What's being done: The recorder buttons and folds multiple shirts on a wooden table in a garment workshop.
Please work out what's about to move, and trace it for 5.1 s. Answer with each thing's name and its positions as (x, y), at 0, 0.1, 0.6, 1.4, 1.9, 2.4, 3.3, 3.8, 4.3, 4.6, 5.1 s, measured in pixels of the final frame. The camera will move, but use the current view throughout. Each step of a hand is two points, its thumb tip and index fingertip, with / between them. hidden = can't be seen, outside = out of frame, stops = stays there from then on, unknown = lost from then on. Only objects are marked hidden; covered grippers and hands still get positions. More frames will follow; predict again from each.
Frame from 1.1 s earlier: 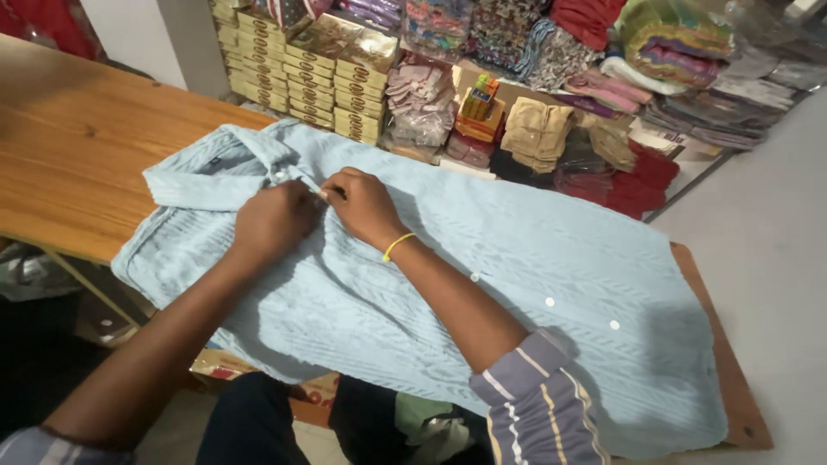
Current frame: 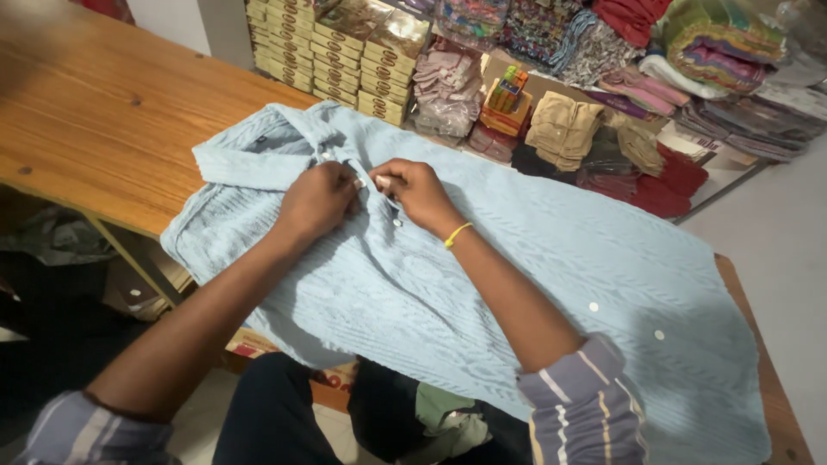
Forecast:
light blue textured button-up shirt: (455, 267) (454, 268) (454, 267) (449, 266) (448, 264) (437, 262) (437, 252) (437, 251) (437, 252) (443, 255) (452, 260)
left hand: (353, 184)/(354, 196) (356, 183)/(359, 192) (349, 186)/(354, 196) (350, 179)/(345, 196) (346, 182)/(320, 164) (335, 170)/(322, 159) (370, 208)/(360, 206) (374, 216)/(363, 207) (377, 211)/(367, 209) (386, 207)/(371, 212) (396, 205)/(389, 210)
right hand: (379, 178)/(373, 175) (376, 184)/(369, 182) (370, 185)/(369, 183) (365, 182)/(370, 177) (413, 198)/(425, 196) (403, 216)/(416, 209) (403, 192)/(400, 194) (402, 200)/(396, 199) (402, 196)/(394, 193) (398, 187)/(396, 187) (403, 184)/(400, 179)

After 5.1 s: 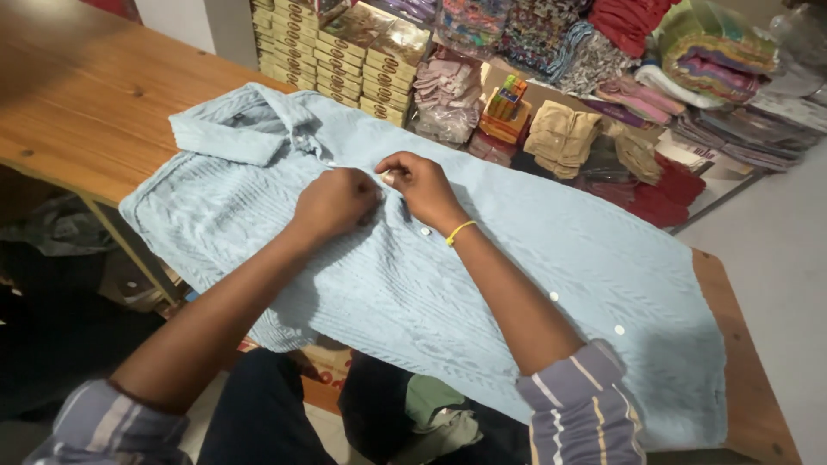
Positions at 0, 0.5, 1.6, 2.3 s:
left hand: (374, 196)/(368, 202) (377, 190)/(367, 212) (372, 188)/(364, 208) (360, 191)/(349, 184)
right hand: (382, 177)/(380, 172) (391, 178)/(386, 170) (389, 190)/(383, 185) (427, 215)/(438, 208)

